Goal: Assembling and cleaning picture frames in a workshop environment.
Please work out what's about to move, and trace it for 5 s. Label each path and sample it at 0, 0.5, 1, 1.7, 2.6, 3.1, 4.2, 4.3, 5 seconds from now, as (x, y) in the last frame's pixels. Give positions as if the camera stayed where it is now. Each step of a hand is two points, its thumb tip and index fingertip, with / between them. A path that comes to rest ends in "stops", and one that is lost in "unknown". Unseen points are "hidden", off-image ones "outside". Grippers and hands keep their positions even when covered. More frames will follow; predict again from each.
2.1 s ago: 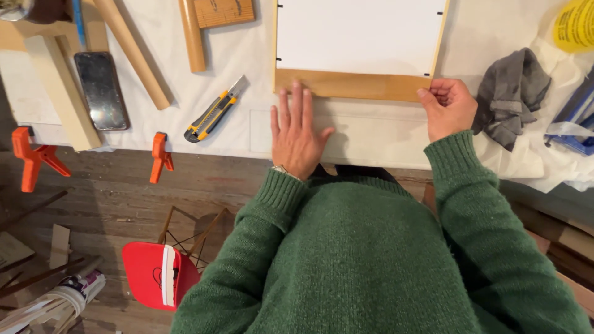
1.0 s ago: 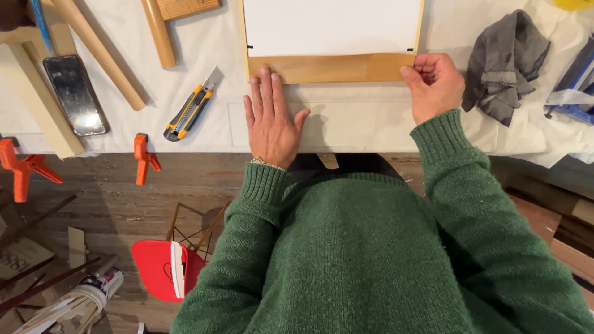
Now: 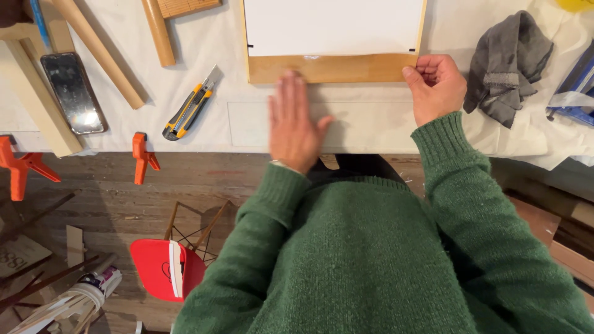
brown paper tape strip: (332, 69) (333, 63) (340, 59) (317, 61) (292, 50) stops
grey cloth: (508, 67) (508, 67) (508, 67) (508, 67) (508, 67) (508, 67) (443, 75) (453, 86) (297, 180)
left hand: (335, 116)/(299, 75) (401, 139)/(391, 88) (393, 119)/(379, 70) (306, 113)/(275, 73) (221, 54)/(226, 60) (225, 60)/(226, 66) (212, 39)/(210, 56) (214, 38)/(210, 50) (204, 16)/(196, 17)
right hand: (407, 68)/(418, 65) (411, 65)/(421, 59) (409, 70)/(423, 61) (392, 67)/(420, 52) (276, 82)/(280, 80) (261, 89)/(263, 88) (473, 58)/(464, 51) (503, 82)/(488, 67) (294, 157)/(291, 134)

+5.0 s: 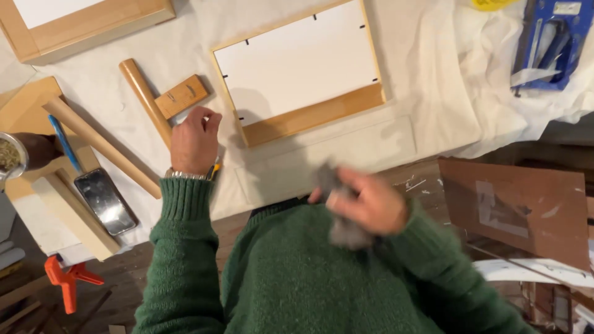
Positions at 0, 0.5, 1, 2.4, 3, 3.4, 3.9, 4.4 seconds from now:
small wooden picture frame with white backing: (298, 71) (298, 71) (298, 71) (298, 71) (298, 71) (298, 71) (298, 71) (296, 47)
grey cloth: (343, 212) (293, 131) (361, 90) (240, 152) (334, 96) (352, 92) (458, 30) (496, 29)
left hand: (217, 112)/(212, 115) (211, 105)/(213, 120) (208, 106)/(210, 120) (213, 105)/(216, 118) (199, 105)/(201, 119) (196, 107)/(199, 119) (199, 41)/(208, 66) outside/(260, 25)
right hand: (336, 197)/(325, 178) (302, 146)/(301, 127) (354, 100)/(358, 77) (246, 167)/(241, 148) (326, 114)/(322, 98) (341, 105)/(344, 90) (428, 53)/(451, 47) (340, 76)/(325, 105)

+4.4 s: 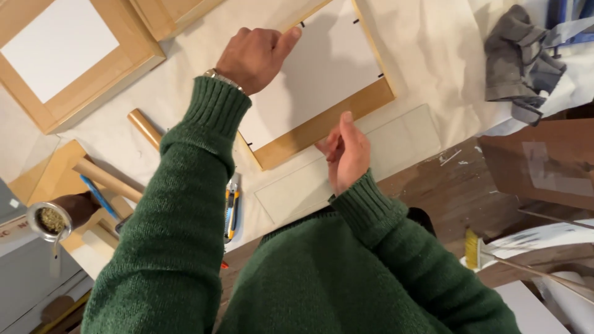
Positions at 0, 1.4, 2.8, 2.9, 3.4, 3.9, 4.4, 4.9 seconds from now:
small wooden picture frame with white backing: (306, 82) (329, 79) stops
brown paper tape strip: (96, 203) (96, 203) (96, 203) (96, 203) (158, 211) (163, 199) (169, 186) (210, 257)
brown paper tape strip: hidden hidden hidden hidden hidden hidden (175, 150) (191, 226)
left hand: (292, 31)/(268, 66) (250, 150)/(271, 154) (279, 258)/(288, 249) (274, 269)/(283, 256) (270, 277)/(277, 263) (270, 272)/(278, 259) (256, 269)/(263, 257) (247, 275)/(200, 275)
right hand: (352, 115)/(337, 143) (397, 13)/(397, 38) (245, 212)/(230, 214) (225, 214)/(211, 218) (213, 213)/(210, 213) (165, 186)/(162, 189) (211, 178)/(213, 173) (271, 250)/(258, 255)

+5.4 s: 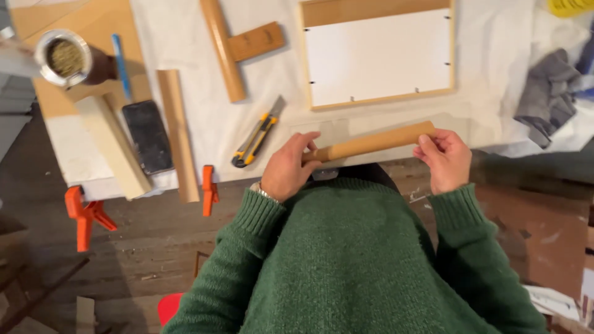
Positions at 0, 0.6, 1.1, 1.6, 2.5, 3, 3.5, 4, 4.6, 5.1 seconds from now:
brown paper tape strip: (369, 143) (387, 133) stops
yellow and black utility knife: (258, 135) (298, 92) (275, 112) (355, 147) (328, 152) (331, 149) (343, 149) (361, 138) (470, 71) (337, 114)
foam brush with wooden handle: hidden hidden hidden hidden (464, 136) (478, 129) (456, 140) (489, 149) (347, 175) (338, 171)
left hand: (319, 170)/(319, 137) (295, 121)/(290, 103) (265, 131)/(256, 112) (317, 162)/(326, 143) (294, 167)/(303, 150) (292, 170)/(302, 150) (297, 171)/(306, 150) (299, 166)/(304, 144) (397, 90)/(419, 67) (272, 150)/(270, 118)
right hand: (423, 139)/(427, 134) (507, 123)/(511, 123) unknown

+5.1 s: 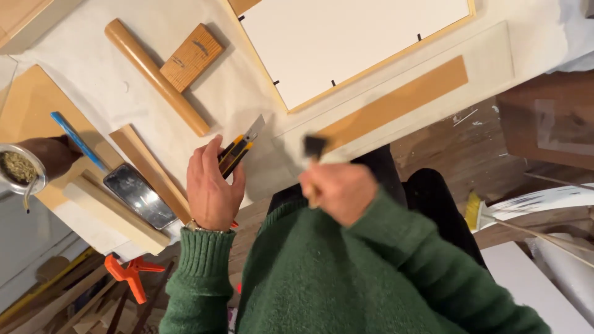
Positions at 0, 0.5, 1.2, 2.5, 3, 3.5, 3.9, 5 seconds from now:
brown paper tape strip: (390, 106) (390, 106) (390, 106) (390, 106) (390, 106) (390, 106) (404, 73) outside
yellow and black utility knife: (237, 150) (229, 146) (275, 102) stops
foam brush with wooden handle: (314, 169) (348, 140) (493, 68) outside outside outside outside hidden
left hand: (237, 164)/(217, 135) (224, 172)/(216, 144) (246, 179)/(237, 188) (284, 143)/(276, 154) (331, 135)/(326, 145) (325, 141)/(319, 151) (311, 148)/(305, 158) (355, 36)/(340, 40)
right hand: (317, 175)/(321, 175) (358, 145)/(366, 141) (474, 58)/(484, 73) outside outside (508, 48)/(497, 48) (504, 49)/(499, 42) outside

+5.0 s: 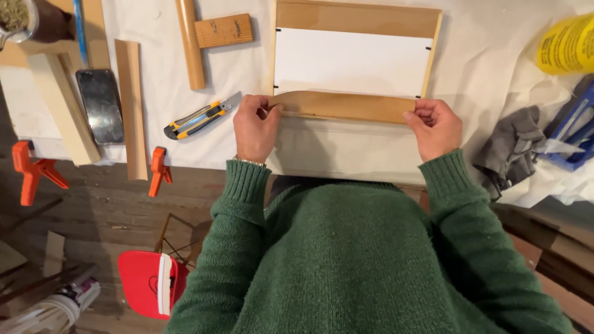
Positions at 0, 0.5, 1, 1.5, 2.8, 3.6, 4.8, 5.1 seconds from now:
brown paper tape strip: (343, 106) (344, 108) (345, 109) (344, 106) (344, 106) (346, 106) (347, 94) (347, 94)
left hand: (278, 106)/(268, 103) (280, 112)/(269, 97) (280, 113)/(267, 95) (281, 111)/(268, 95) (325, 152)/(304, 110) (320, 149)/(304, 109) (350, 135)/(328, 92) (352, 134)/(329, 91)
right hand: (408, 114)/(415, 106) (408, 115)/(415, 106) (409, 115)/(417, 109) (410, 113)/(419, 108) (410, 113)/(420, 109) (410, 111)/(420, 107) (416, 103)/(425, 97) (417, 102)/(426, 98)

